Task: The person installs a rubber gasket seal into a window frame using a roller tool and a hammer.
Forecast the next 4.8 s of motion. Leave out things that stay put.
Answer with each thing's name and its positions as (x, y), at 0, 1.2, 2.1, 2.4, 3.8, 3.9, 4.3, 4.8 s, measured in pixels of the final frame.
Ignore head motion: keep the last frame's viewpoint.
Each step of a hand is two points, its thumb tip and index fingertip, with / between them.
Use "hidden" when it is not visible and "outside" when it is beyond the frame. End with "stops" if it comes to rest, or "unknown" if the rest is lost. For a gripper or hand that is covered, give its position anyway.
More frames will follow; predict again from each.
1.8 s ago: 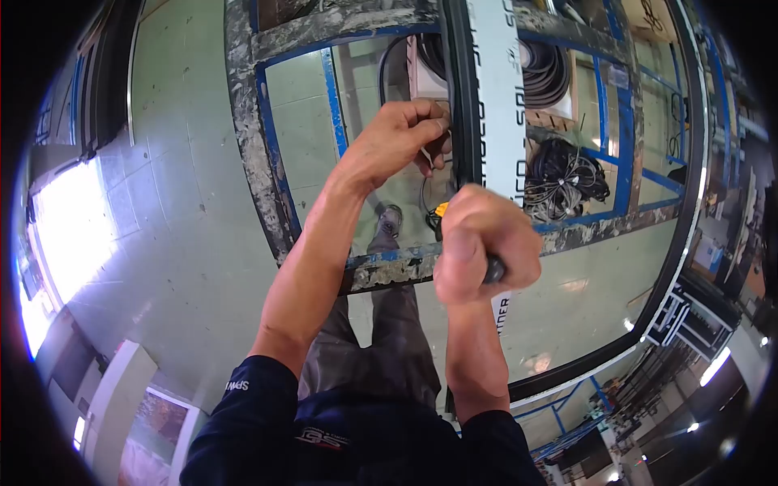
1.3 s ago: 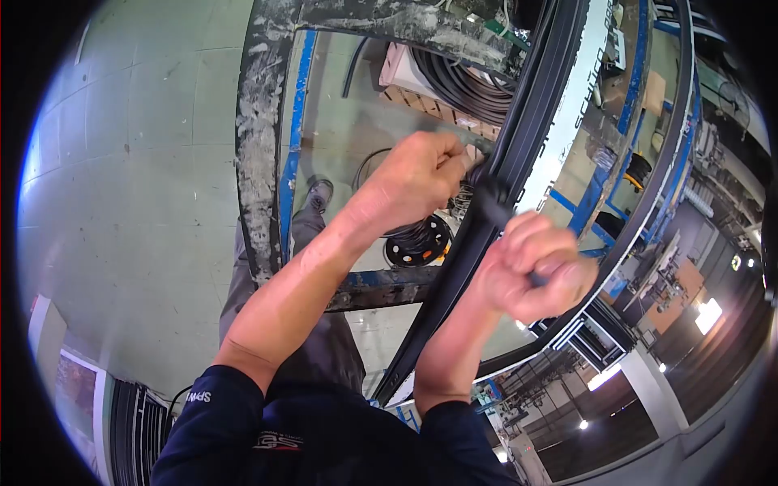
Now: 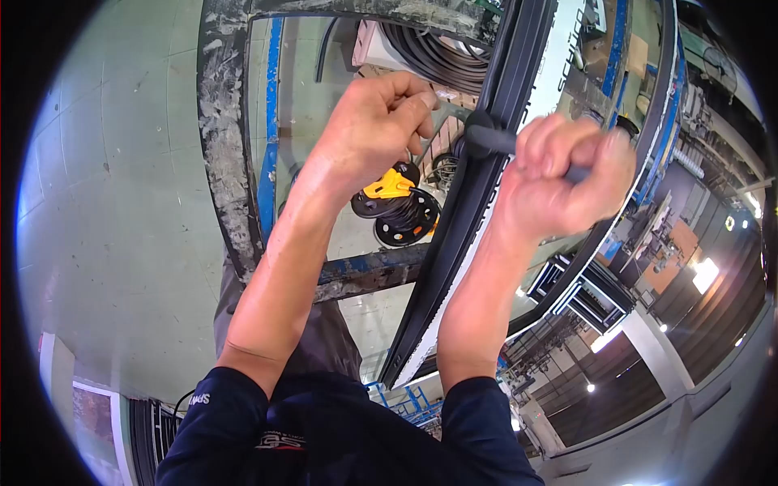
dark grey hand roller tool: (520, 148) (561, 295) (523, 223) (520, 220) (503, 169) (503, 160) (515, 160) (507, 158)
black rubber gasket strip: (479, 109) (473, 166) (484, 135) (488, 121) (485, 103) (484, 105) (495, 87) (480, 116)
left hand: (431, 97)/(433, 114) (463, 166)/(460, 144) (475, 131)/(472, 149) (484, 114)/(472, 114) (477, 110)/(469, 114) (479, 110)/(469, 115) (508, 61)/(495, 63) (472, 114)/(460, 140)
right hand: (604, 154)/(572, 180) (588, 300)/(585, 305) (513, 209)/(516, 208) (512, 207)/(515, 206) (615, 199)/(554, 191) (617, 193)/(558, 187) (620, 169)/(569, 179) (606, 177)/(564, 190)

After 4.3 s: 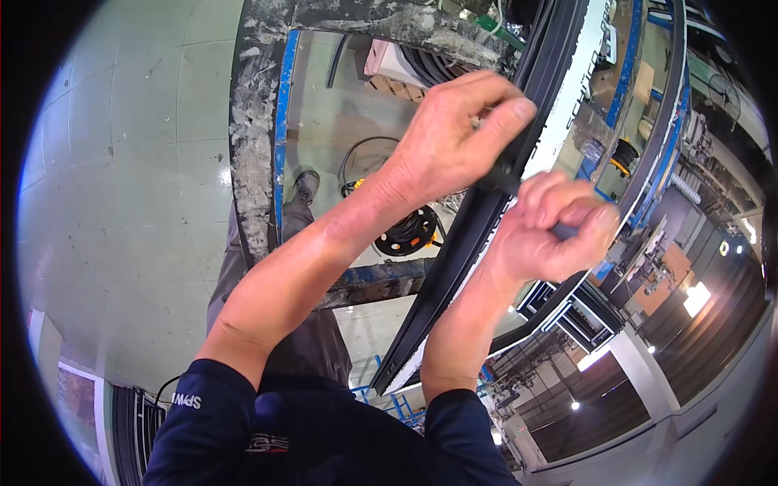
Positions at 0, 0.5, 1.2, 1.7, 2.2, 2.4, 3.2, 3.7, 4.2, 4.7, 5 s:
dark grey hand roller tool: (525, 197) (518, 195) (510, 221) (511, 221) (499, 241) (522, 218) (477, 319) (556, 294) (522, 246) (514, 239) (511, 236)
black rubber gasket strip: (513, 128) (494, 147) (492, 146) (492, 145) (491, 147) (492, 150) (477, 186) (486, 170) (452, 237) (496, 120) (499, 144)
left hand: (528, 106)/(515, 102) (486, 144)/(472, 167) (486, 142)/(475, 165) (489, 141)/(482, 166) (487, 140)/(482, 162) (489, 143)/(483, 165) (473, 190)/(484, 175) (490, 169)/(474, 173) (455, 241)/(433, 234) (514, 86)/(497, 95) (505, 134)/(486, 138)
right hand: (615, 213)/(570, 217) (602, 219)/(564, 225) (580, 255)/(547, 254) (586, 250)/(551, 251) (550, 273)/(528, 276) (575, 229)/(559, 237) (437, 353)/(455, 347) (589, 333)/(596, 319) (542, 239)/(539, 233) (524, 229)/(523, 226) (519, 228)/(521, 224)

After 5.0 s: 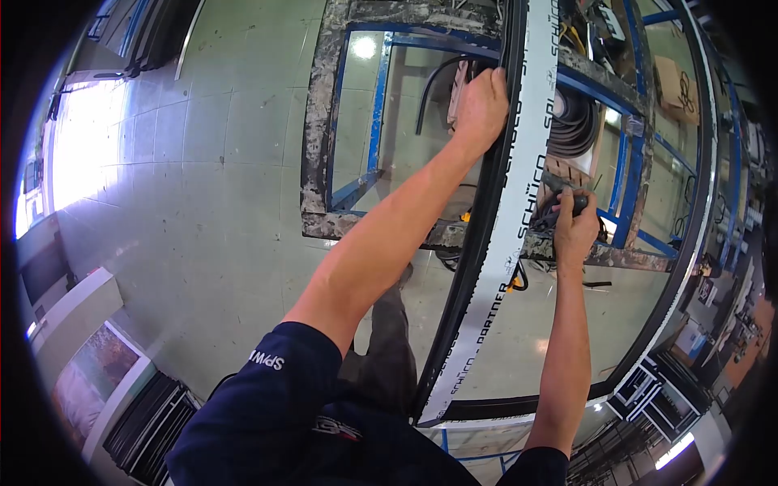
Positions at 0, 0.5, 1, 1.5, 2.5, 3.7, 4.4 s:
black rubber gasket strip: (506, 85) (493, 138) (497, 90) (503, 61) (516, 81) (506, 24) (497, 43)
left hand: (501, 69)/(499, 88) (488, 152)/(483, 161) (497, 98)/(501, 115) (505, 66)/(511, 84) (501, 67)/(494, 74) (508, 15)/(499, 7) outside/(498, 6)

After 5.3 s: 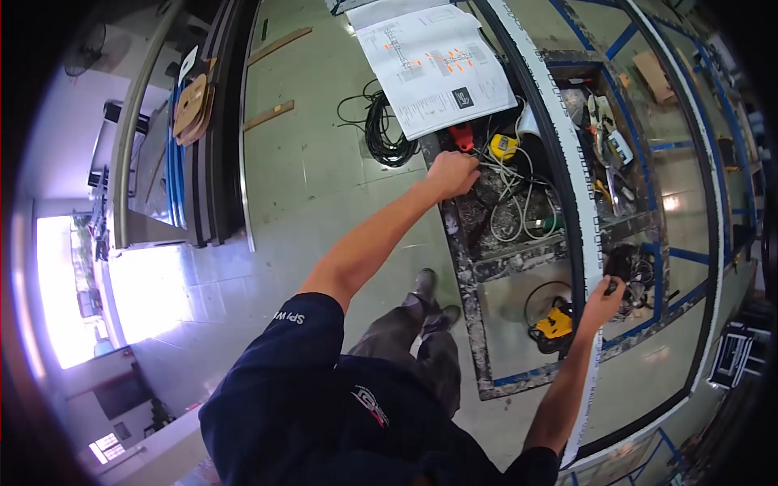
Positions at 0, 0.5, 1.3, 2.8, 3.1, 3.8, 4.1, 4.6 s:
dark grey hand roller tool: (610, 287) (626, 254) (576, 94) (571, 85) stops
left hand: (481, 177)/(472, 174) (472, 176)/(462, 177) (565, 112)/(563, 102) (568, 105)/(560, 98) stops
right hand: (608, 278)/(613, 278) (621, 243)/(625, 245) (593, 74)/(589, 77) (580, 68)/(581, 67) stops

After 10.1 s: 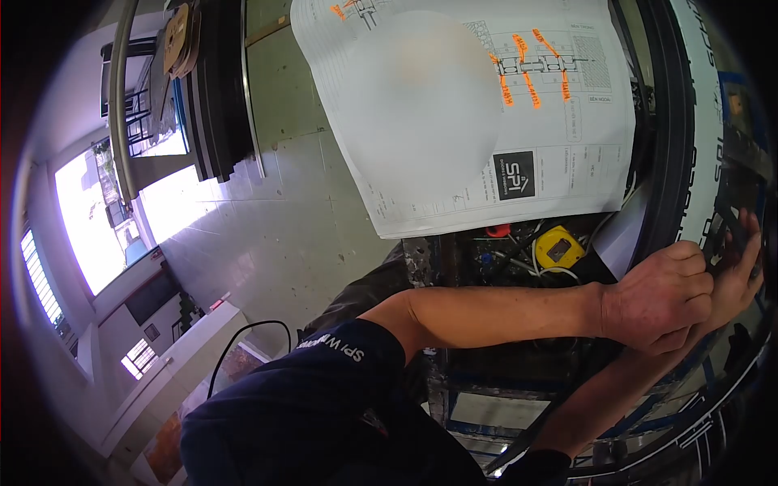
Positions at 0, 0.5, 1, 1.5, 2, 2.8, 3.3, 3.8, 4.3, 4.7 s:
dark grey hand roller tool: (729, 241) (673, 375) (602, 455) outside outside (532, 480) (527, 478) (519, 479) stops
black rubber gasket strip: (666, 158) hidden hidden hidden (544, 401) (543, 414) (547, 409) (545, 412) (544, 410) (554, 395)
left hand: (683, 332)/(684, 313) (690, 313)/(699, 309) (694, 270)/(703, 249) (541, 406)/(546, 403) (547, 437)/(546, 415) (540, 416)/(536, 411) (542, 412)/(539, 403) (542, 416)/(539, 407) (541, 414)/(537, 411) (549, 407)/(537, 404)
right hand: (755, 241)/(753, 217) (760, 241)/(756, 237) (655, 458)/(661, 455) outside outside outside outside outside outside outside/(519, 485)

